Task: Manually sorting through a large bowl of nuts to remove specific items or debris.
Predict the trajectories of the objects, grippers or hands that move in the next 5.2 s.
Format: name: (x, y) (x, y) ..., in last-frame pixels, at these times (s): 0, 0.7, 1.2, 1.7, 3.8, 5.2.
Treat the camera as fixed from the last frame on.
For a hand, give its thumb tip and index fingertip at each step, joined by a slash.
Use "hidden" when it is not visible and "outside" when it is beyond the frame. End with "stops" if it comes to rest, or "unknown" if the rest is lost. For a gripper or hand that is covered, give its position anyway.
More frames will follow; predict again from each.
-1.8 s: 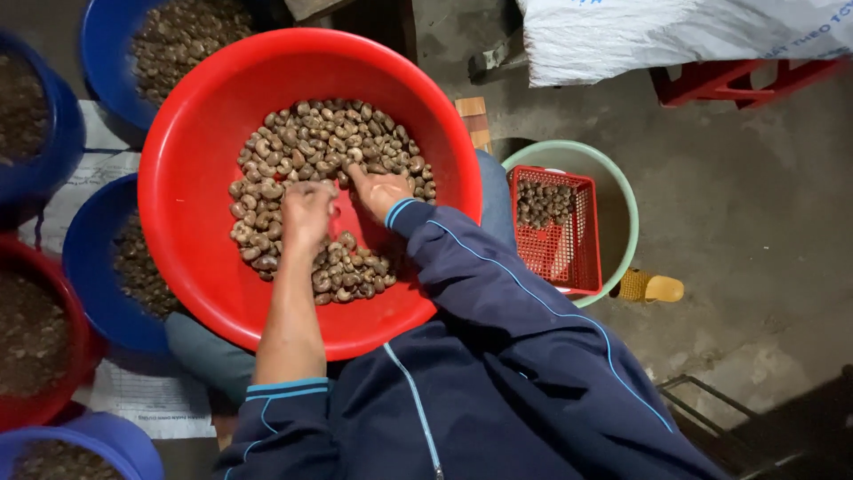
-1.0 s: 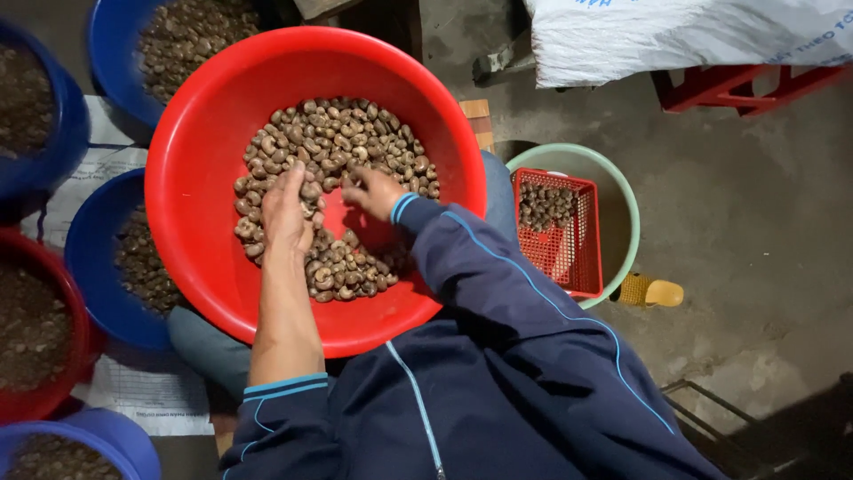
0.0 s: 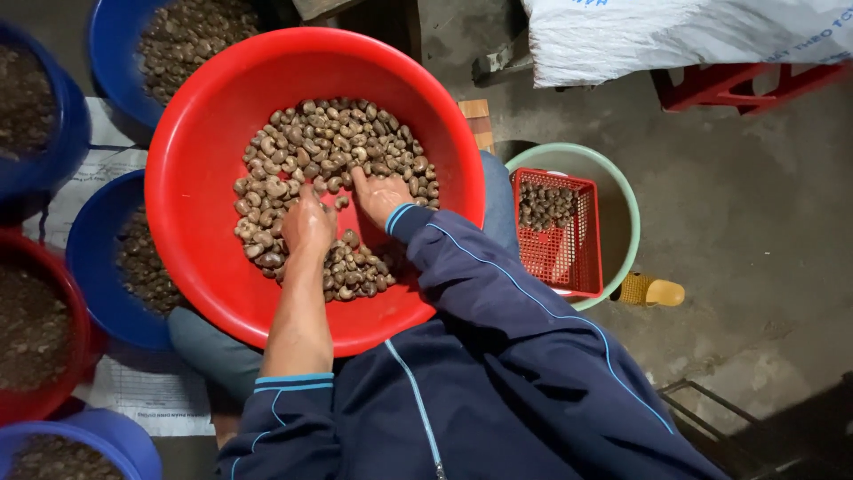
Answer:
left hand: (334, 211)/(318, 200) (333, 218)/(319, 216) (336, 184)/(326, 181) (302, 170)/(306, 163) (302, 218)/(294, 208) (307, 224)/(301, 216)
right hand: (365, 190)/(362, 182) (357, 182)/(367, 185) (336, 160)/(337, 174) (326, 170)/(329, 180) unknown

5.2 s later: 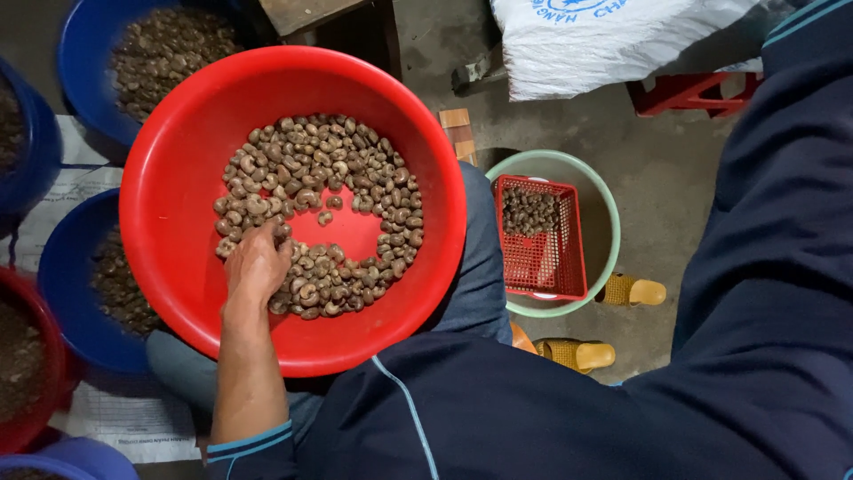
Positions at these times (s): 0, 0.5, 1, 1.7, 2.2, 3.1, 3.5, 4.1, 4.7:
handful of cashew nuts: hidden hidden hidden hidden (260, 224) hidden hidden (238, 234) hidden
left hand: (290, 242)/(284, 233) (293, 249)/(283, 239) (295, 251)/(286, 243) (288, 234)/(276, 232) (242, 198)/(244, 202) (288, 263)/(285, 262) (295, 272)/(284, 269) (203, 205)/(227, 203) (296, 242)/(291, 234)

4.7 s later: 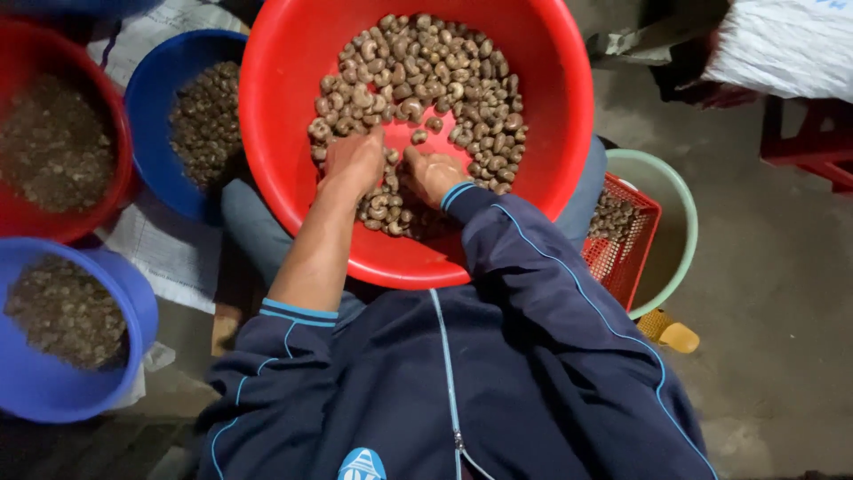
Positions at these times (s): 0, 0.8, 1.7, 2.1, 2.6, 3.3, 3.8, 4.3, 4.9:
handful of cashew nuts: hidden hidden (394, 143) (411, 139) (623, 170) hidden hidden hidden hidden
left hand: (379, 157)/(376, 147) (386, 125)/(370, 124) (401, 116)/(399, 113) (379, 82)/(391, 83) (383, 99)/(381, 96) (405, 184)/(412, 169) (407, 150)/(407, 139) (411, 155)/(405, 149) (403, 170)/(396, 165)
right hand: (405, 178)/(412, 163) (395, 139)/(402, 141) (399, 99)/(384, 119) (412, 96)/(406, 111) (640, 143)/(638, 141) (643, 153)/(656, 140) (441, 182)/(435, 171) (432, 148)/(426, 131) (412, 169)/(416, 155)

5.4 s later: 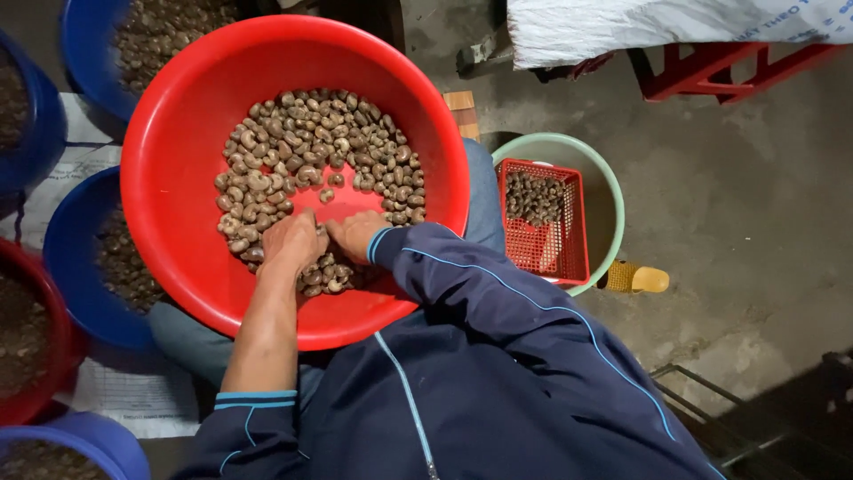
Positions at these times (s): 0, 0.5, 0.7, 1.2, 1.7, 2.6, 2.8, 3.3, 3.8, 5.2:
handful of cashew nuts: hidden (275, 213) (270, 208) (286, 215) hidden hidden hidden (310, 208) (348, 185) hidden
left hand: (321, 237)/(310, 228) (277, 192)/(272, 186) (254, 187)/(257, 176) (287, 186)/(288, 185) (302, 222)/(300, 222) (321, 214)/(307, 205) (310, 195)/(298, 193) (290, 173)/(293, 172) (246, 170)/(252, 168) (329, 246)/(324, 241)
right hand: (343, 244)/(336, 225) (327, 220)/(331, 216) (318, 206)/(327, 216) (336, 238)/(324, 223) (327, 171)/(325, 176) (347, 215)/(348, 203) (325, 203)/(331, 196) (310, 159)/(299, 178) (337, 155)/(331, 156) (374, 169)/(370, 150)

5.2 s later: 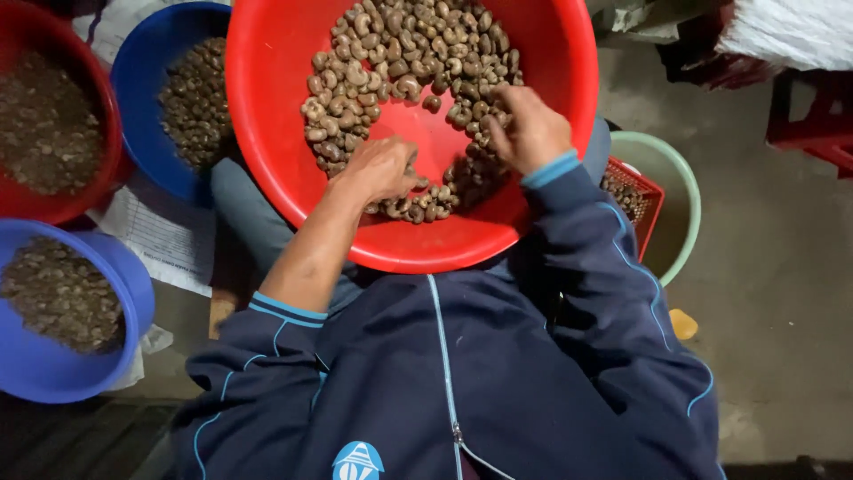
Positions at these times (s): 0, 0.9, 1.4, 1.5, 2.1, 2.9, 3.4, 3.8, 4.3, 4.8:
left hand: (407, 176)/(403, 169) (490, 189)/(480, 194) (597, 409)/(570, 399) (600, 476)/(556, 451) (560, 416)/(569, 410) (409, 115)/(408, 105) (378, 66)/(382, 67) (391, 90)/(393, 97) (404, 110)/(392, 103) (399, 116)/(386, 109)
right hand: (499, 112)/(505, 88) (460, 105)/(470, 87) (492, 44)/(494, 39) (497, 35)/(495, 34) (501, 25)/(489, 31) (456, 128)/(453, 113) (445, 99)/(447, 114) (453, 55)/(450, 90) (432, 104)/(435, 96) (445, 52)/(422, 50)

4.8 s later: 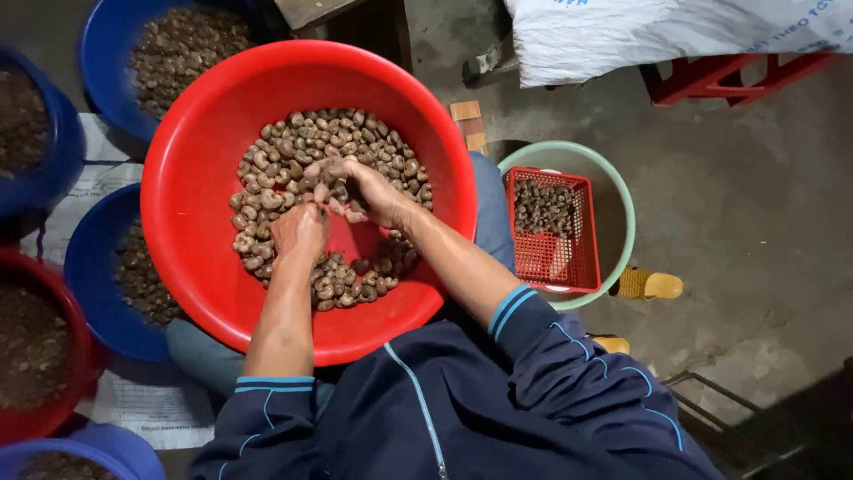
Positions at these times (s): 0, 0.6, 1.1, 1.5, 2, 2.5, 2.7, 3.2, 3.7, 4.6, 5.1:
handful of cashew nuts: (343, 195) (351, 197) (468, 161) (557, 244) hidden hidden hidden hidden hidden hidden hidden
left hand: (321, 216)/(309, 213) (334, 185)/(333, 178) (340, 216)/(340, 205) (356, 227)/(363, 217) (344, 217)/(344, 210) (332, 210)/(332, 203) (346, 216)/(349, 216) (340, 210)/(328, 202) (293, 170)/(301, 179) (333, 202)/(330, 196) (330, 211)/(322, 203)
right hand: (327, 160)/(311, 163) (331, 143)/(328, 181) (468, 125)/(450, 126) (565, 221)/(561, 222) (525, 160)/(532, 145) (397, 221)/(394, 208) (402, 216)/(396, 205) (365, 180)/(367, 185) (380, 214)/(375, 208) (389, 201)/(390, 202) (374, 207)/(379, 203)

